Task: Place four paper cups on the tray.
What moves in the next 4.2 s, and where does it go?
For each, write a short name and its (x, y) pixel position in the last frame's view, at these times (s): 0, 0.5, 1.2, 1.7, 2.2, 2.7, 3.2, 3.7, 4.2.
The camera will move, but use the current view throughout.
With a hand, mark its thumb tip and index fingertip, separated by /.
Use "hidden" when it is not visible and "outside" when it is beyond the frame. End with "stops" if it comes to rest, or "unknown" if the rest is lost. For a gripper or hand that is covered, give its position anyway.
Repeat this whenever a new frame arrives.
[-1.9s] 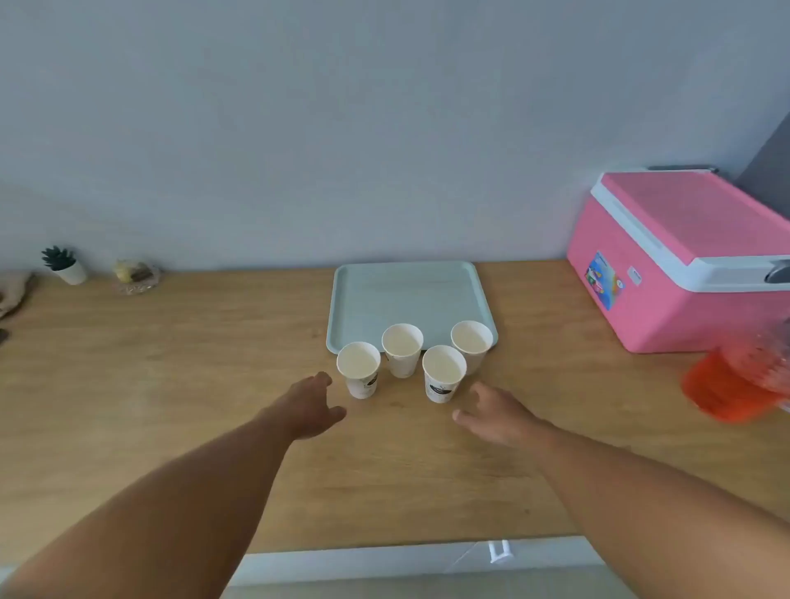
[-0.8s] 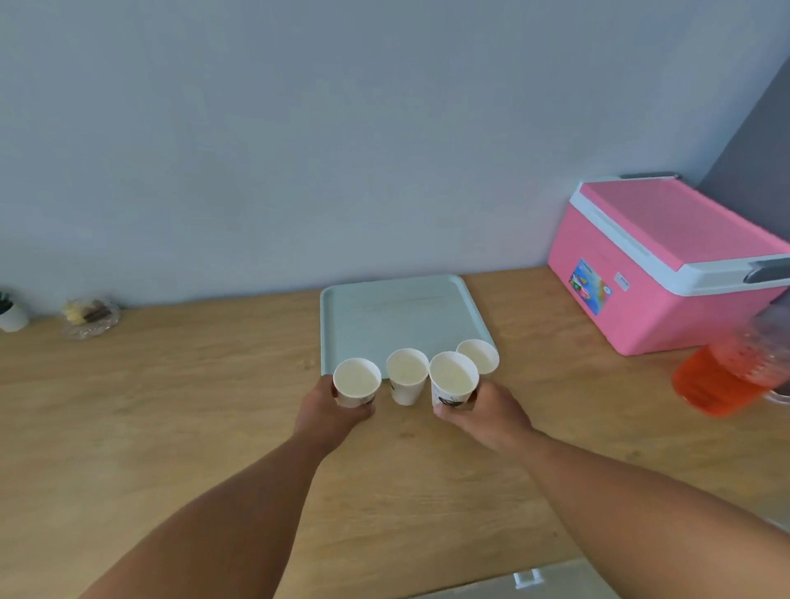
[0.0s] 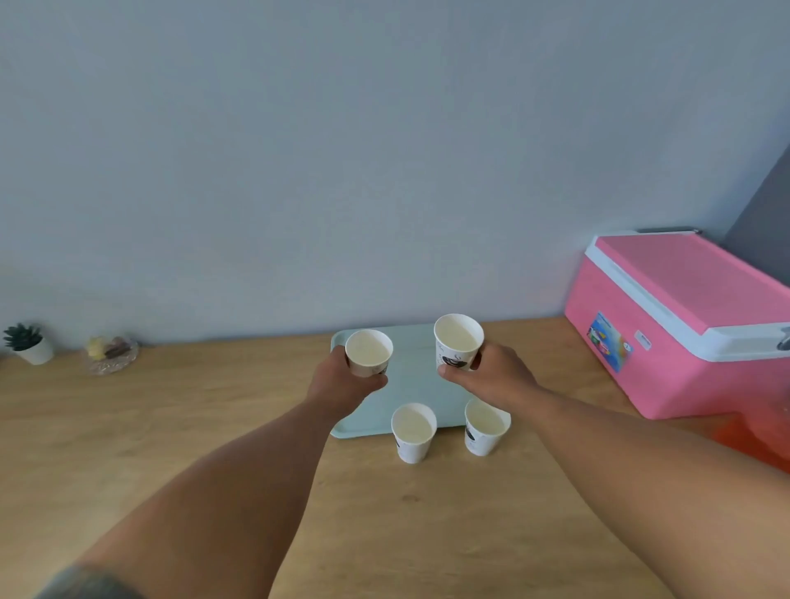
white paper cup: (369, 353) (389, 339) stops
white paper cup: (457, 341) (453, 328) (439, 337) stops
white paper cup: (413, 432) (413, 432) (413, 432) (413, 432) (413, 432) (413, 432) (413, 432) (414, 429) (402, 409)
white paper cup: (485, 426) (485, 426) (485, 426) (485, 426) (485, 426) (485, 426) (485, 426) (486, 422) (477, 385)
left hand: (388, 378)/(362, 358) (409, 356)/(386, 344) (412, 353)/(388, 342) (407, 352)/(382, 339) (388, 366)/(362, 355) (369, 421)/(357, 410) (398, 481)/(369, 446) (441, 452)/(406, 421) (425, 425)/(396, 403)
right hand: (441, 367)/(465, 370) (442, 349)/(456, 348) (430, 356)/(439, 347) (427, 357)/(437, 346) (463, 359)/(473, 346) (521, 405)/(526, 401) (502, 469)/(516, 435) (476, 455)/(486, 425) (466, 409)/(471, 388)

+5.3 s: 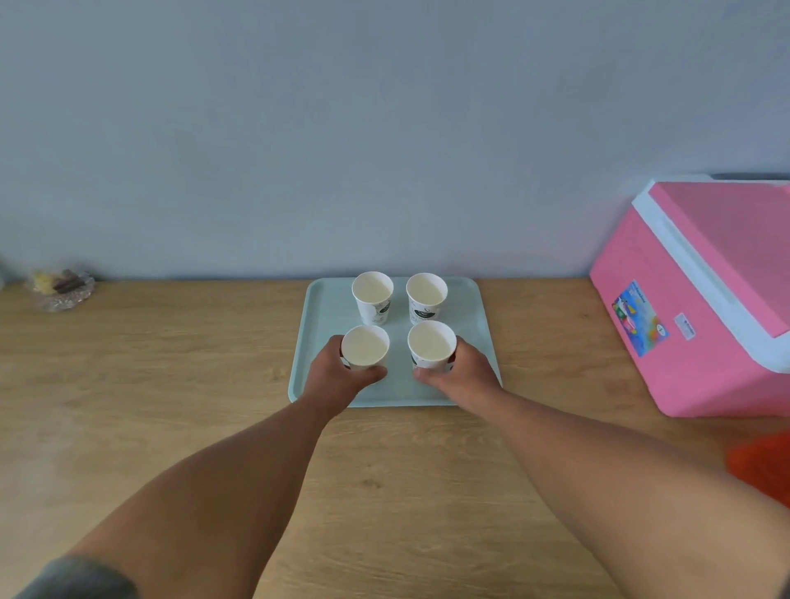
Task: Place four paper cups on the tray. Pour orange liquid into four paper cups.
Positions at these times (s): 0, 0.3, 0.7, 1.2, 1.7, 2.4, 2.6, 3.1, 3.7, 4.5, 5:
clear plastic measuring pitcher: (764, 469) (764, 469) (764, 469) (764, 469) (764, 469) (764, 469) (764, 469) (764, 469) outside outside (747, 466)
left hand: (386, 370)/(356, 344) (386, 369)/(355, 342) (378, 388)/(343, 354) (382, 418)/(355, 391) (435, 455)/(429, 435) (597, 539)/(591, 518) (648, 544)/(639, 521) (744, 509)/(727, 486) outside outside (742, 414)/(750, 445)
right hand: (412, 371)/(432, 346) (408, 374)/(431, 348) (420, 377)/(449, 355) (442, 391)/(467, 365) (525, 446)/(553, 430) outside outside outside outside outside outside

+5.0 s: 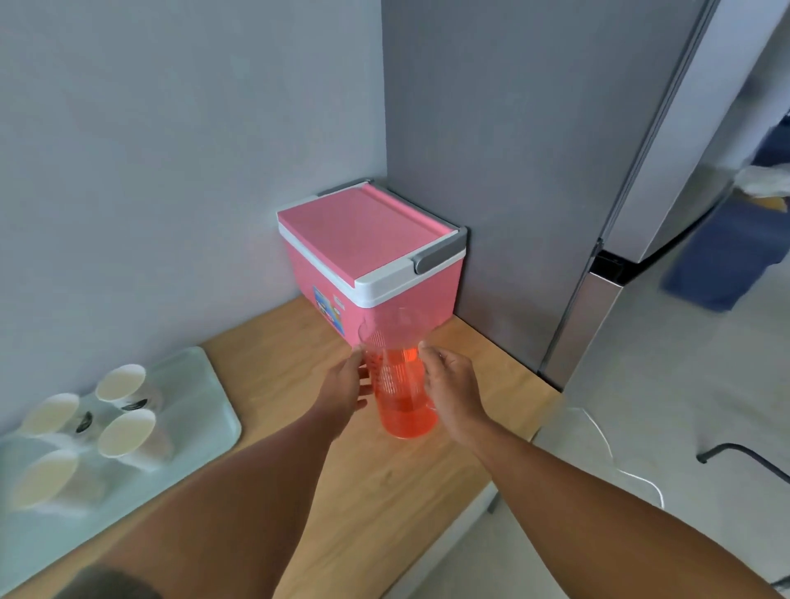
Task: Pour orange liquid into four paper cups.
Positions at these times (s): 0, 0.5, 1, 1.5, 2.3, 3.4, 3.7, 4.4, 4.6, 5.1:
white paper cup: (58, 484) (58, 484) (58, 484) (58, 484) (58, 484) (39, 494) (41, 493) (58, 484) (56, 484) (51, 478)
clear plastic measuring pitcher: (401, 374) (318, 408) (200, 476) (138, 521) (122, 496) (85, 535) (91, 521) (95, 504) (89, 513) (70, 527)
left hand: (359, 346)/(380, 362) (264, 429)/(270, 441) (96, 550)/(100, 558) outside (70, 521)/(20, 507) (31, 538)/(28, 490) (35, 533)/(29, 488) (56, 519)/(43, 476) (55, 517)/(41, 476) (52, 508)/(35, 471)
right hand: (422, 342)/(430, 377) (323, 359)/(354, 393) (178, 426)/(215, 452) (93, 466)/(137, 490) (79, 439)/(134, 462) (18, 461)/(47, 480) (14, 452)/(42, 474) (17, 437)/(44, 451) (32, 434)/(40, 453) (53, 443)/(62, 472)

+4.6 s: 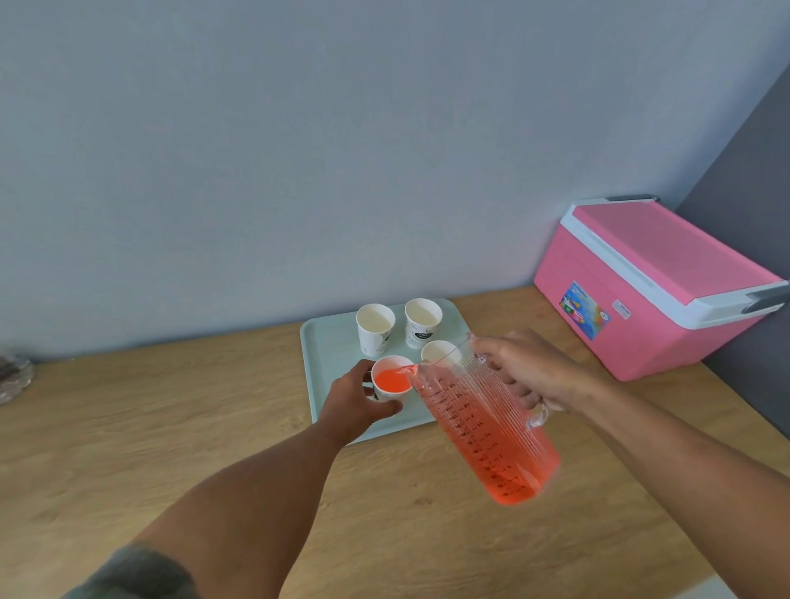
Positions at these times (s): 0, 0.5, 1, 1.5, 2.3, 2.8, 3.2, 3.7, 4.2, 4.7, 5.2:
white paper cup: (441, 359) (441, 359) (441, 359) (441, 359) (444, 359) (480, 363) (484, 377) (475, 387) (471, 389) (469, 383) (468, 377)
clear plastic measuring pitcher: (485, 420) (464, 424) (505, 418) (542, 429) (591, 425) (594, 397) (602, 410) (599, 427) (595, 431) (574, 436) (566, 433)
left hand: (405, 407)/(384, 369) (406, 399)/(382, 363) (406, 391)/(380, 357) (402, 408)/(373, 389) (472, 380)/(434, 371) (492, 384)/(462, 360) (496, 403)/(466, 371) (487, 414)/(460, 384) (481, 416)/(457, 383) (483, 408)/(456, 378) (480, 401)/(453, 373)
right hand: (470, 341)/(499, 361) (480, 353)/(512, 383) (544, 376)/(574, 415) (574, 383)/(615, 424) (610, 379)/(656, 414) (598, 339)/(643, 375) (575, 337)/(611, 361) (568, 348)/(591, 371) (564, 350)/(568, 376) (558, 353)/(585, 381) (556, 352)/(593, 376)

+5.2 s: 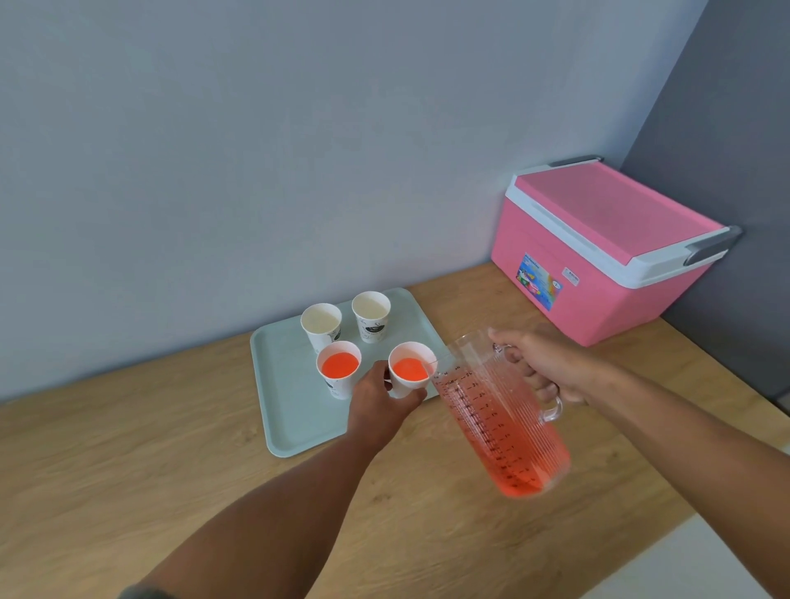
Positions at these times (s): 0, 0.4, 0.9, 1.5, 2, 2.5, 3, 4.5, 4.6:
white paper cup: (322, 326) (322, 326) (322, 326) (322, 326) (322, 326) (322, 326) (322, 326) (248, 393) (259, 409)
white paper cup: (411, 368) (412, 369) (415, 364) (400, 352) stops
clear plastic measuring pitcher: (501, 414) (510, 405) (507, 400) (485, 376) (499, 379) (480, 397) (443, 413) (450, 447) (457, 454)
left hand: (427, 390)/(400, 365) (428, 392)/(400, 367) (430, 386)/(402, 365) (418, 366)/(391, 354) (414, 372)/(384, 357) (371, 428)/(361, 413) (292, 383)/(279, 365) (263, 420)/(234, 384) (274, 440)/(247, 401)
right hand: (487, 332)/(522, 353) (482, 328)/(512, 346) (486, 324)/(519, 337) (493, 315)/(532, 339) (506, 319)/(549, 344) (485, 332)/(528, 359) (456, 350)/(491, 381) (460, 370)/(505, 409) (466, 375)/(509, 412)

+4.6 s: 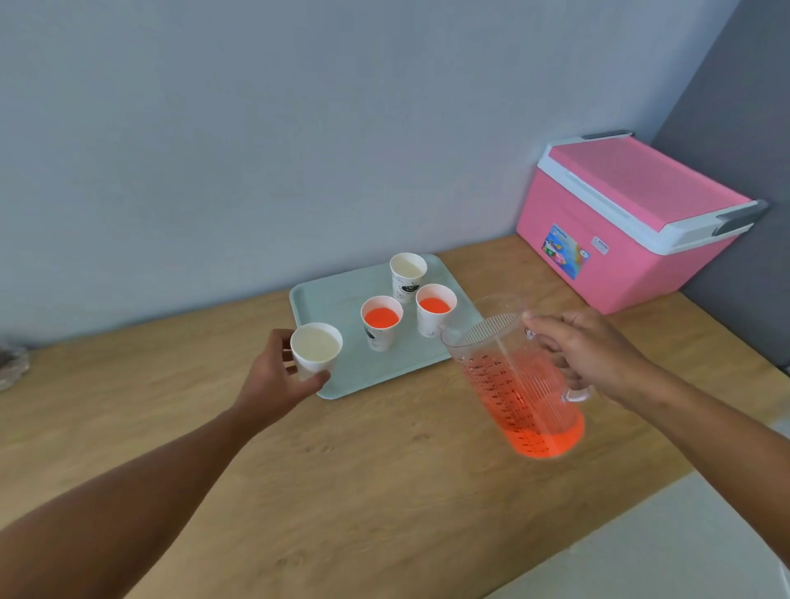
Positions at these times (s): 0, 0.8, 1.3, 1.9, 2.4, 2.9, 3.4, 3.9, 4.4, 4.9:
white paper cup: (315, 350) (469, 388) (472, 380) (491, 383) (493, 383) (483, 377) (384, 364) (319, 311) (345, 288) (364, 281)
clear plastic measuring pitcher: (515, 380) (593, 419) (612, 421) (632, 427) (638, 430) (602, 437) (527, 387) (511, 358) (523, 337) (515, 331)
left hand: (328, 377)/(302, 342) (484, 417)/(456, 376) (490, 411)/(463, 369) (503, 416)/(482, 370) (508, 417)/(485, 372) (499, 408)/(475, 363) (402, 388)/(374, 358) (336, 333)/(308, 310) (360, 306)/(334, 286) (378, 301)/(357, 279)
right hand: (524, 313)/(568, 342) (550, 338)/(571, 369) (560, 340)/(581, 362) (578, 339)/(611, 357) (593, 348)/(626, 359) (589, 342)/(638, 364) (527, 309)/(573, 335) (517, 295)/(559, 321) (540, 285)/(579, 310) (534, 284)/(568, 305)

